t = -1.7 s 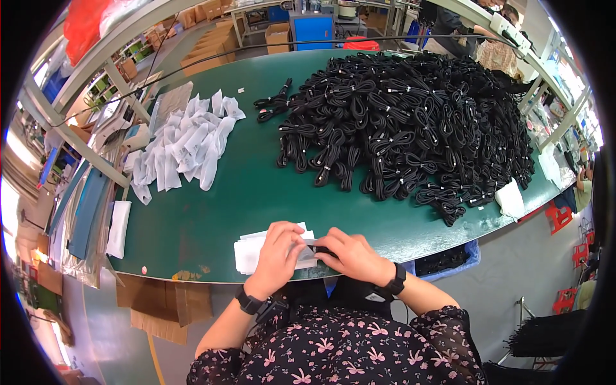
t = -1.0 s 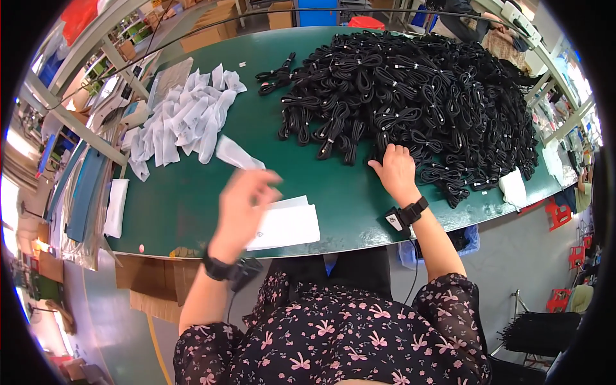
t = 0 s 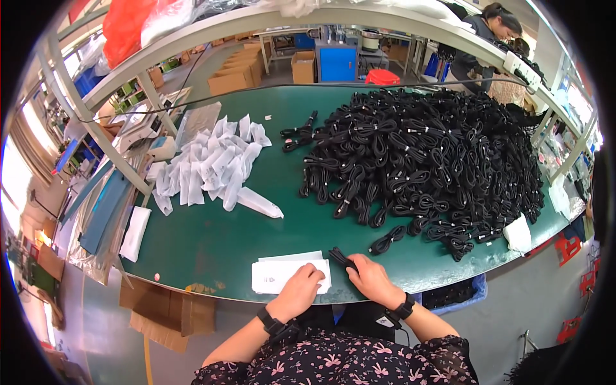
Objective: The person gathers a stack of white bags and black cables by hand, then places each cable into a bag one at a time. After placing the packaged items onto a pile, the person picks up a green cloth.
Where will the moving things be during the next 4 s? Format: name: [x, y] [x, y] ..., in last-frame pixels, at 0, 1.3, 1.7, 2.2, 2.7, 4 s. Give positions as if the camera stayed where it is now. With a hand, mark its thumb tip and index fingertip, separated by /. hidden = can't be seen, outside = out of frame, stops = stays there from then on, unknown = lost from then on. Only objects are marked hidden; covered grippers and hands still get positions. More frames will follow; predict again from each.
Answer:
white bag: [283, 275] [284, 274] [286, 272] [284, 271] [293, 266] [302, 277]
coiled black cable: [345, 261] [345, 259] [341, 271] [326, 284] [330, 281] [315, 256]
left hand: [320, 286]/[320, 277] [316, 279]/[314, 278] [316, 275]/[312, 275] [307, 279]/[307, 276] [313, 281]/[316, 279] [308, 247]/[312, 250]
right hand: [348, 270]/[351, 258] [349, 267]/[351, 256] [349, 282]/[347, 270] [338, 292]/[331, 277] [329, 286]/[326, 278] [319, 278]/[320, 260]

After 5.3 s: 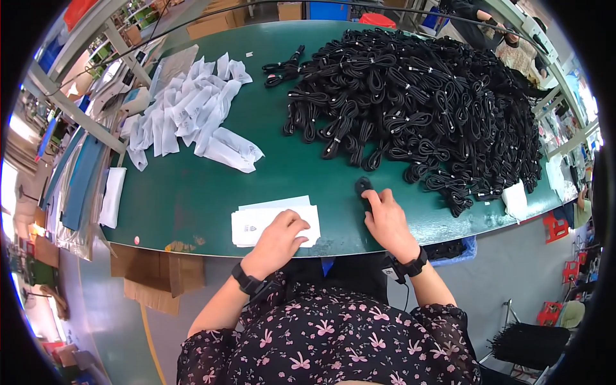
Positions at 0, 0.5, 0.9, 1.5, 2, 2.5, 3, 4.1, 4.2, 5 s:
white bag: [268, 225] [267, 223] [267, 225] [268, 228] [265, 225] [270, 222] [254, 167] [216, 171] stops
white bag: hidden hidden hidden hidden hidden hidden [277, 226] [267, 229] [266, 226] [263, 225]
coiled black cable: [366, 193] [350, 210] [341, 211] [337, 219] [326, 224] [331, 224] hidden hidden hidden hidden
coiled black cable: hidden hidden hidden hidden hidden hidden hidden [339, 207] [337, 206] [318, 224]
left hand: [303, 237]/[305, 228] [304, 235]/[302, 230] [305, 234]/[302, 232] [301, 229]/[300, 227] [299, 224]/[296, 222] [307, 226]/[308, 224] [240, 150]/[247, 140] [295, 231]/[293, 231] [294, 230]/[292, 229] [288, 224]/[285, 222]
right hand: [367, 210]/[369, 195] [348, 226]/[350, 202] [345, 222]/[340, 201] [338, 231]/[335, 212] [336, 236]/[329, 215] [330, 232]/[329, 217] [341, 187]/[344, 172] [344, 221]/[347, 204] [342, 219]/[346, 203] [330, 235]/[321, 218]

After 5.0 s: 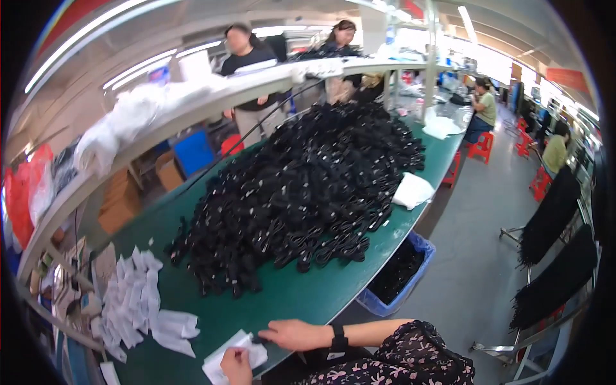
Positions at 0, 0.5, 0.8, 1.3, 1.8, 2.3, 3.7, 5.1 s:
white bag: [229, 358] [226, 356] [226, 358] [226, 349] [219, 326] [168, 300] stops
white bag: hidden hidden hidden hidden hidden [241, 350] [232, 358] [220, 328]
coiled black cable: [264, 338] [264, 328] [266, 331] [277, 340] [225, 319] hidden hidden hidden
left hand: [246, 349]/[245, 348] [258, 344]/[255, 345] [258, 347]/[256, 346] [256, 345]/[253, 343] [208, 323]/[210, 322] [233, 350]/[229, 341] [254, 348]/[252, 347] [192, 326]/[196, 322]
right hand: [278, 340]/[262, 332] [279, 333]/[262, 322] [282, 335]/[264, 325] [283, 342]/[270, 334] [254, 319]/[245, 309] [323, 321]/[330, 321] [291, 337]/[289, 328] [256, 324]/[243, 311]

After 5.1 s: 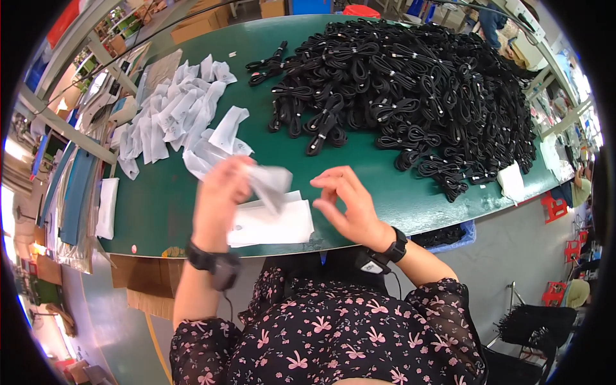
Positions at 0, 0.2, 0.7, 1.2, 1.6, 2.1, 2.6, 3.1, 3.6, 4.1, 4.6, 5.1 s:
white bag: [268, 184] [214, 142] [215, 149] stops
white bag: hidden [263, 222] [263, 222] [258, 223] [257, 223] [256, 223] [256, 224] [258, 230] [257, 230] [258, 230] [257, 225] [277, 220]
coiled black cable: hidden hidden [377, 181] [346, 193] [336, 205] [325, 219] [323, 224] [320, 227] [318, 223] [315, 229] [315, 232] [313, 226]
left hand: [241, 170]/[247, 166] [206, 155]/[207, 144] [299, 232]/[298, 222] [292, 226]/[289, 223] [288, 221]/[286, 220] [292, 231]/[292, 226] [286, 228]/[287, 225] [284, 228]/[282, 225] [283, 227]/[282, 224] [284, 228]/[283, 225] [287, 230]/[288, 227] [289, 219]/[289, 216]
right hand: [321, 201]/[319, 180] [388, 162]/[394, 150] [364, 194]/[378, 189] [354, 210]/[363, 197] [343, 218]/[347, 207] [334, 231]/[337, 221] [335, 235]/[336, 226] [331, 239]/[333, 228] [330, 236]/[332, 224] [330, 242]/[328, 227] [332, 244]/[324, 229] [322, 228]/[321, 218]

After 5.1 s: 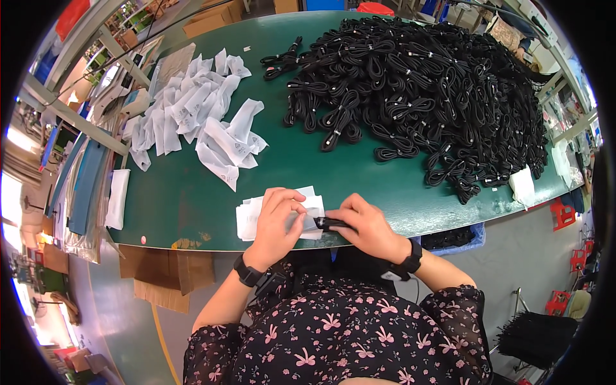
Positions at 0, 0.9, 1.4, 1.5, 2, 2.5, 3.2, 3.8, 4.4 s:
white bag: [289, 217] [253, 132] stops
white bag: hidden [268, 219] [268, 219] [268, 219] [268, 219] [266, 220] [298, 211] [217, 153] [217, 153]
white bag: hidden hidden hidden hidden hidden hidden hidden [288, 216] [271, 218]
coiled black cable: hidden hidden [387, 176] [379, 175] [335, 208] [331, 209] [308, 208] hidden hidden
coiled black cable: hidden hidden [353, 194] [343, 203] [341, 208] [341, 208] [341, 208] [333, 193] [344, 180]
left hand: [301, 215]/[301, 212] [286, 244]/[288, 198] [304, 229]/[301, 209] [307, 224]/[306, 209] [300, 216]/[298, 214] [296, 214]/[293, 213] [295, 204]/[293, 201] [295, 211]/[296, 197] [306, 220]/[304, 215]
right hand: [334, 225]/[333, 216] [450, 185]/[461, 173] [377, 193]/[379, 173] [375, 195]/[374, 178] [355, 220]/[348, 205] [352, 220]/[342, 206] [324, 214]/[310, 201] [350, 209]/[353, 191] [355, 195]/[352, 176]

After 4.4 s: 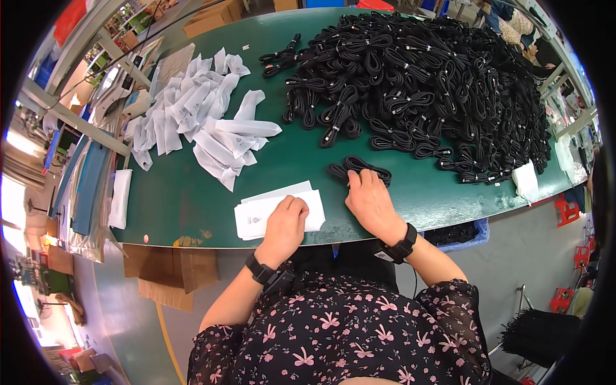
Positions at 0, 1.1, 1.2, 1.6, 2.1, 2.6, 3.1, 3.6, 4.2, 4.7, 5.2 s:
white bag: [270, 215] [282, 195] [281, 193] [295, 211] [261, 144] stops
white bag: hidden hidden hidden hidden [288, 213] [268, 216] [269, 214] [268, 216] [268, 216] [266, 216] [278, 205]
coiled black cable: [344, 175] [329, 224] [325, 208] [308, 194] hidden hidden hidden hidden hidden hidden hidden
coiled black cable: [369, 168] [369, 168] [369, 168] [369, 168] [362, 170] [341, 200] [335, 203] [332, 207] [330, 209] [324, 213] [331, 224]
left hand: [306, 216]/[304, 212] [311, 218]/[311, 216] [311, 216]/[312, 215] [292, 189]/[292, 189] [282, 207]/[282, 195] [309, 218]/[306, 213] [307, 222]/[308, 218] [301, 217]/[301, 214] [301, 219]/[301, 216] [301, 217]/[300, 212] [305, 217]/[305, 213]
right hand: [355, 190]/[352, 172] [336, 225]/[331, 208] [334, 220]/[331, 206] [320, 204]/[319, 189] [373, 184]/[373, 167] [349, 207]/[348, 194] [344, 214]/[344, 199] [342, 217]/[340, 200] [341, 220]/[338, 203] [339, 224]/[331, 207] [337, 211]/[334, 218]

